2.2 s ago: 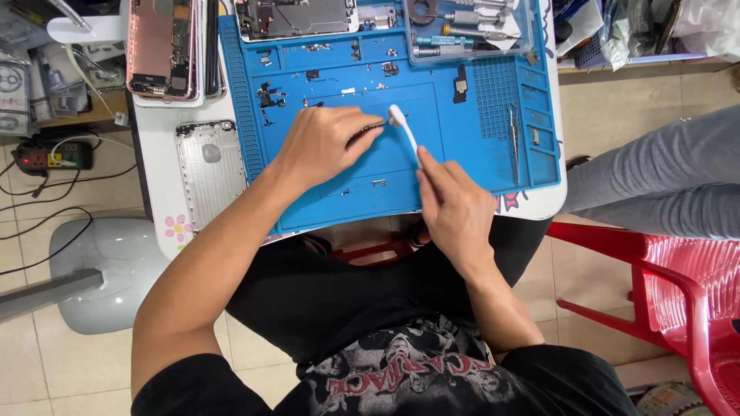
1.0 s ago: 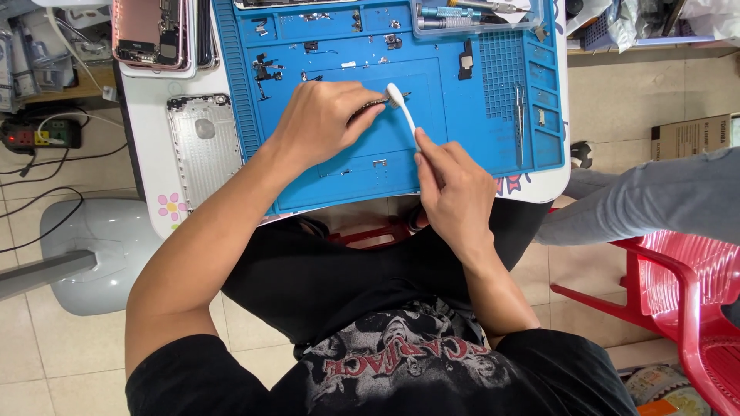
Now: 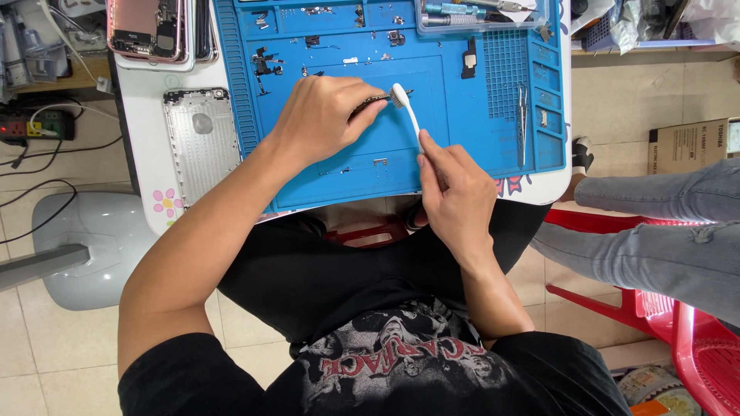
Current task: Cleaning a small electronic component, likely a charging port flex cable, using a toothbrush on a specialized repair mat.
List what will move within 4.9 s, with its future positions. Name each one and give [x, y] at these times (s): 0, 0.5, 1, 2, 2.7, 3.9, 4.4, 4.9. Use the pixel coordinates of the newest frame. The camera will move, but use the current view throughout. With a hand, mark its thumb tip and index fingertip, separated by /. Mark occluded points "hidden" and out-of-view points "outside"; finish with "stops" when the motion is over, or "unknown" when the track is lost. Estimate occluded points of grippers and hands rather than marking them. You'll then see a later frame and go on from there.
white toothbrush: [419, 134] [414, 137] [422, 127] [432, 127] [426, 106] [438, 98] [442, 70] [452, 112]
narrow phone logic board: [376, 98] [376, 99] [378, 99] [377, 100] [362, 108] [405, 104] [401, 99] [408, 114]
left hand: [383, 102]/[384, 99] [382, 103]/[384, 99] [382, 100]/[385, 99] [383, 104]/[386, 99] [384, 103]/[383, 106] [384, 83]/[390, 78] [374, 66]/[379, 78] [384, 79]/[368, 88]
right hand: [423, 158]/[421, 133] [422, 161]/[416, 134] [425, 152]/[423, 127] [435, 147]/[432, 123] [408, 103]/[405, 94] [415, 96]/[412, 109] [445, 77]/[436, 60] [455, 114]/[451, 103]

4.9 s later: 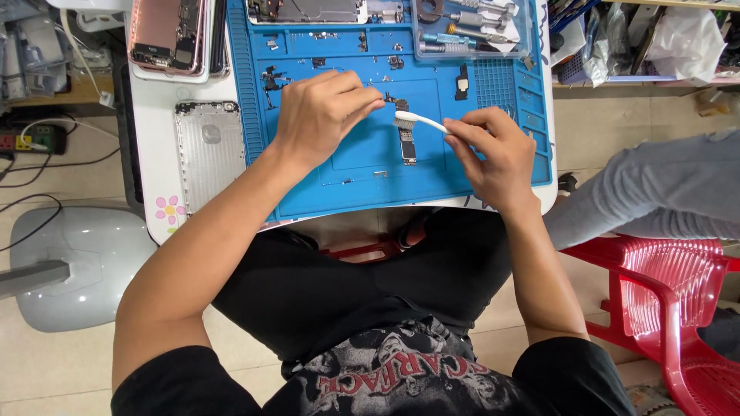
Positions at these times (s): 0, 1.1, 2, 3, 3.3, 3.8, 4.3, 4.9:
white toothbrush: [446, 129] [433, 106] [423, 100] [403, 104] [407, 109] [431, 118] [429, 125] [447, 155]
narrow phone logic board: [406, 131] [391, 134] stops
left hand: [384, 98]/[369, 106] [394, 144]/[374, 103] [395, 147]/[381, 68] [395, 150]/[372, 57] [395, 150]/[374, 55] [394, 149]/[377, 102] [393, 152]/[377, 108] [389, 143]/[371, 108]
right hand: [449, 131]/[445, 121] [434, 105]/[431, 103] [421, 96]/[423, 95] [399, 104]/[400, 101] [411, 103]/[411, 99] [430, 111]/[429, 110] [427, 123]/[428, 123] [447, 155]/[450, 154]

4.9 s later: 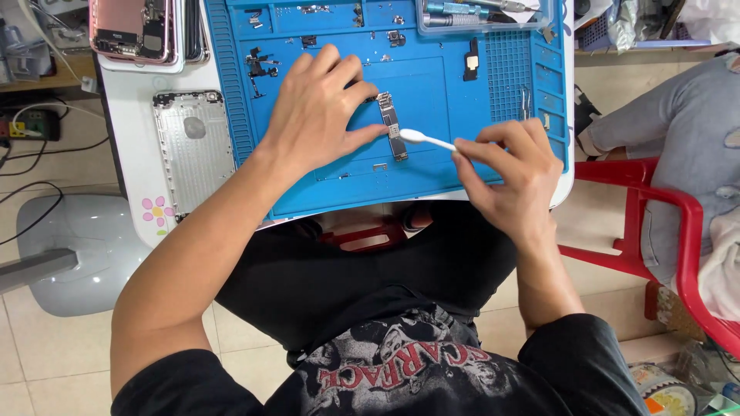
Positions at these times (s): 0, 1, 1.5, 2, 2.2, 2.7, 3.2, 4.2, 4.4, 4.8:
white toothbrush: [453, 147] [475, 139] [430, 142] [438, 144] [430, 126] [430, 125] [433, 129] [427, 146] [436, 138] [421, 150]
narrow phone logic board: [392, 126] [385, 101] stops
left hand: [389, 132]/[369, 93] [382, 111]/[356, 98] [384, 107]/[375, 92] [383, 105]/[374, 94] [378, 99]/[371, 101] [377, 97]/[372, 100] [378, 97]/[372, 101] [377, 104]/[370, 97] stops
right hand: [454, 146]/[456, 145] [475, 157]/[486, 136] [449, 180]/[450, 154] [452, 186]/[454, 156] [443, 176]/[438, 144] [439, 176]/[437, 144] [444, 175]/[444, 143] [445, 185]/[445, 157] [451, 174]/[443, 147] [439, 181]/[431, 149]

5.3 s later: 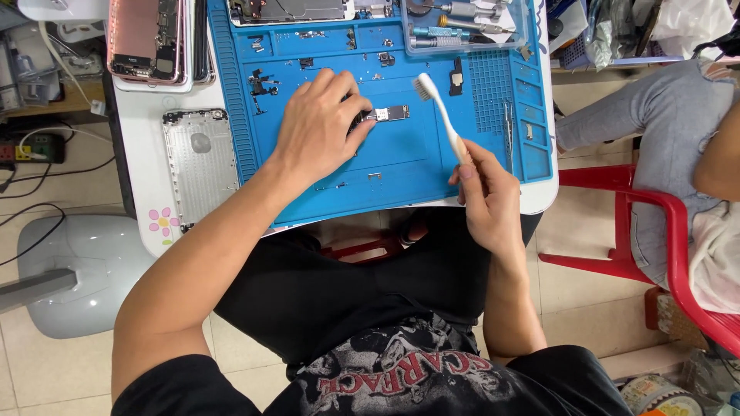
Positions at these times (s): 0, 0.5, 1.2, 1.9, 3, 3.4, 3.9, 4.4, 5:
white toothbrush: [451, 132] [446, 119] [450, 122] [419, 155] [426, 155] [426, 147] stops
left hand: [377, 120]/[366, 109] [376, 118]/[378, 110] [380, 103]/[383, 106] [378, 108]/[378, 116] [373, 104]/[372, 118] stops
right hand: [469, 166]/[462, 139] [458, 135]/[458, 116] [453, 155]/[453, 125] [425, 185]/[422, 155] [431, 185]/[431, 155] [430, 182]/[429, 150] [430, 175]/[427, 144] [432, 175]/[427, 144] [436, 167]/[431, 139]

